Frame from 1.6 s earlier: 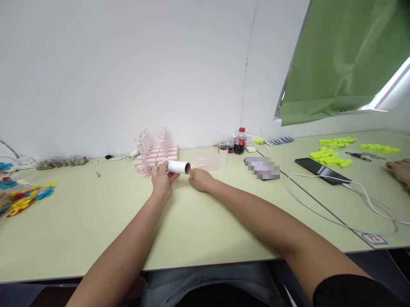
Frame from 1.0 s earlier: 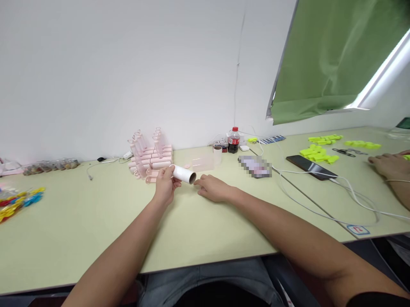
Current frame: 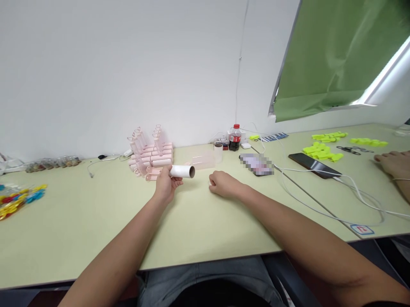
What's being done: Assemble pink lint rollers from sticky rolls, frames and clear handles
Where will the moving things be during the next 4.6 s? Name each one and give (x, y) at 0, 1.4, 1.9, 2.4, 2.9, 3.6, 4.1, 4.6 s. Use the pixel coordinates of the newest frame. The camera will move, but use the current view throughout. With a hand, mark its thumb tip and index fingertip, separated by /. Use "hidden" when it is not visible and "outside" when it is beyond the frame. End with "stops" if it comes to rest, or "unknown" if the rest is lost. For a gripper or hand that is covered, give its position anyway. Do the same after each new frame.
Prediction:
white sticky roll: (182, 171) (191, 174) (188, 171) (191, 172) (201, 184) (200, 180) stops
pink round end cap: hidden (203, 173) (198, 167) (200, 168) (205, 191) (207, 184) (210, 181) (188, 186)
pink roller frame: (152, 177) (152, 177) (152, 177) (152, 177) (152, 177) (164, 177) (170, 179) (177, 177)
left hand: (171, 166)/(174, 167) (180, 170)/(184, 171) (178, 168)/(183, 169) (181, 168)/(186, 172) (189, 169)/(188, 173) (160, 174)/(162, 171) (165, 186)/(165, 186) (181, 166)/(180, 171)
right hand: (210, 186)/(214, 186) (200, 178)/(204, 177) (210, 168)/(213, 157) (202, 177)/(199, 166) (199, 193)/(193, 174) (200, 186)/(195, 172) (205, 180)/(197, 170) (211, 164)/(191, 179)

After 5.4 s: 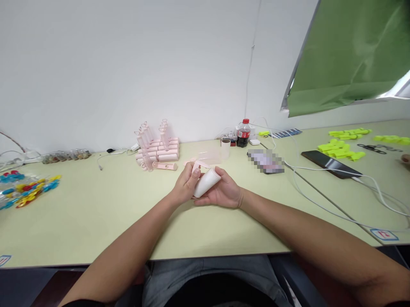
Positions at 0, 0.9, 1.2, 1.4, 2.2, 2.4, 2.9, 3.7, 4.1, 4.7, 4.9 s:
pink roller frame: (195, 173) (194, 178) (199, 180) (201, 174) (204, 177) (203, 177) (202, 175) (201, 174) (201, 175) (205, 175) (202, 178)
left hand: (199, 168)/(201, 171) (198, 160)/(200, 173) (204, 164)/(203, 174) (208, 170)/(206, 173) (209, 181)/(209, 173) (209, 180)/(208, 173) (206, 175)/(204, 171) (206, 177)/(207, 169) (205, 177)/(205, 168) (167, 156)/(161, 150) (151, 158)/(137, 155)
right hand: (213, 166)/(193, 176) (213, 163)/(195, 177) (210, 167)/(195, 183) (210, 166)/(195, 181) (211, 165)/(191, 180) (208, 167)/(193, 176) (208, 166)/(191, 178) (208, 168)/(198, 180) (208, 169)/(198, 179) (206, 177)/(205, 171) (203, 181)/(203, 173)

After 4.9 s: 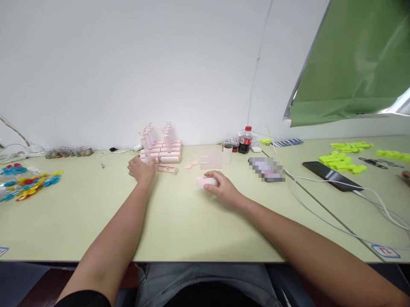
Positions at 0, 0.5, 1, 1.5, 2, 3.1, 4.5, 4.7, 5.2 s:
white sticky roll: (208, 183) (206, 188) (224, 176) (222, 170) (217, 177) (213, 176) stops
pink roller frame: (202, 182) (204, 186) (216, 173) (215, 173) (216, 183) (211, 181) stops
clear roller handle: (147, 162) (147, 162) (199, 176) (196, 174) (192, 172) (220, 172) (222, 175) stops
pink heart-shaped handle loop: hidden hidden hidden hidden hidden (137, 163) (204, 180) stops
left hand: (153, 159)/(140, 156) (149, 161)/(144, 160) (200, 180)/(200, 173) (199, 178)/(198, 174) (197, 175)/(195, 172) (140, 161)/(137, 164) (207, 177)/(202, 189) stops
right hand: (204, 185)/(204, 177) (201, 193)/(201, 180) (233, 157)/(212, 171) (213, 174)/(215, 174) (219, 177)/(221, 171) (212, 177)/(212, 173) (220, 173)/(214, 174) stops

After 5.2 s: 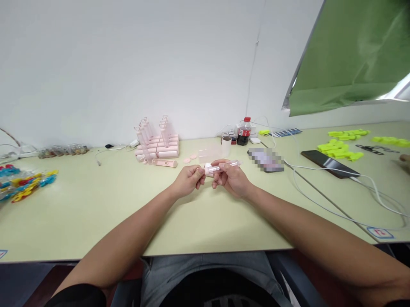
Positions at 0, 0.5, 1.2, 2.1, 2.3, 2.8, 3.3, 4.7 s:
white sticky roll: (212, 169) (212, 169) (212, 169) (222, 156) (220, 158) (218, 161) (216, 164) (201, 151)
pink roller frame: (211, 174) (211, 174) (211, 174) (217, 161) (216, 163) (213, 164) (211, 168) (205, 159)
clear roller handle: (222, 168) (222, 169) (205, 169) (200, 165) (201, 167) (202, 169) (201, 173) (216, 176)
pink heart-shaped handle loop: (204, 172) (203, 172) hidden hidden hidden hidden hidden (226, 191)
left hand: (207, 167)/(203, 181) (204, 167)/(200, 182) (206, 176)/(207, 169) (202, 170)/(202, 164) (200, 171)/(202, 165) (200, 174)/(202, 169) (199, 175)/(200, 174) (193, 165)/(193, 164)
right hand: (219, 164)/(213, 165) (215, 169)/(209, 169) (215, 172)/(208, 163) (220, 159)/(218, 158) (217, 161)/(216, 159) (215, 165)/(216, 160) (212, 169)/(212, 162) (207, 170)/(205, 160)

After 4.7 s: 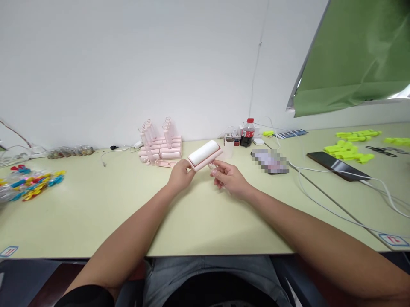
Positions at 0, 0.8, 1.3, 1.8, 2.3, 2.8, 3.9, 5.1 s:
white sticky roll: (204, 153) (224, 140) (198, 160) (201, 162) (203, 163) (199, 160) (149, 125) (164, 137)
pink roller frame: (207, 160) (225, 148) (204, 166) (205, 168) (207, 168) (202, 167) (144, 123) (161, 136)
clear roller handle: (218, 177) (229, 167) (218, 174) (220, 179) (219, 181) (216, 174) (138, 100) (157, 121)
pink heart-shaped handle loop: (229, 193) (233, 184) (233, 190) (234, 196) (233, 197) (230, 176) (131, 80) (155, 108)
translucent roller cover: hidden (214, 159) (183, 152) (194, 156) (202, 162) (198, 159) (151, 126) (166, 137)
left hand: (195, 166)/(196, 165) (208, 166)/(209, 158) (180, 155)/(179, 152) (189, 161)/(187, 156) (195, 168)/(196, 161) (204, 172)/(206, 171) (144, 102)/(136, 100) (156, 106)/(148, 108)
right hand: (210, 171)/(207, 161) (224, 160)/(223, 156) (210, 178)/(206, 169) (210, 179)/(205, 171) (209, 180)/(206, 173) (213, 165)/(208, 178) (206, 174)/(202, 178) (207, 186)/(203, 187)

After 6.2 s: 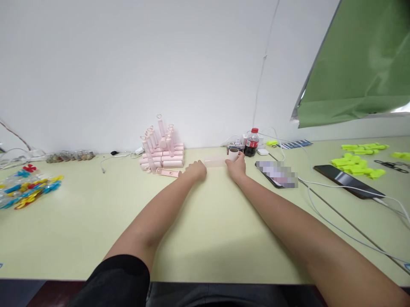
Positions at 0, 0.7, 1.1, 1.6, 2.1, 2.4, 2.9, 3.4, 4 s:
white sticky roll: (233, 156) (217, 177) (219, 190) (232, 181) (235, 179) (235, 180) (234, 180) (227, 184) (228, 183)
translucent roller cover: (216, 163) (208, 172) (209, 185) (214, 186) stops
pink roller frame: (168, 172) (168, 172) (168, 172) (174, 175) (167, 186) stops
clear roller handle: (151, 164) (151, 164) (151, 164) (151, 164) (150, 166) (150, 169) (151, 174) (147, 175) (142, 177)
left hand: (208, 172)/(204, 165) (210, 191)/(202, 179) (210, 208)/(202, 190) (178, 173)/(178, 175) (153, 165)/(150, 162) (161, 166)/(148, 165) (154, 178)/(149, 180) unknown
right hand: (227, 160)/(236, 153) (212, 177)/(210, 169) (215, 192)/(213, 176) (228, 178)/(228, 177) (230, 177)/(229, 171) (230, 177)/(229, 173) (230, 177)/(229, 172) (224, 181)/(222, 178) (224, 183)/(225, 176)

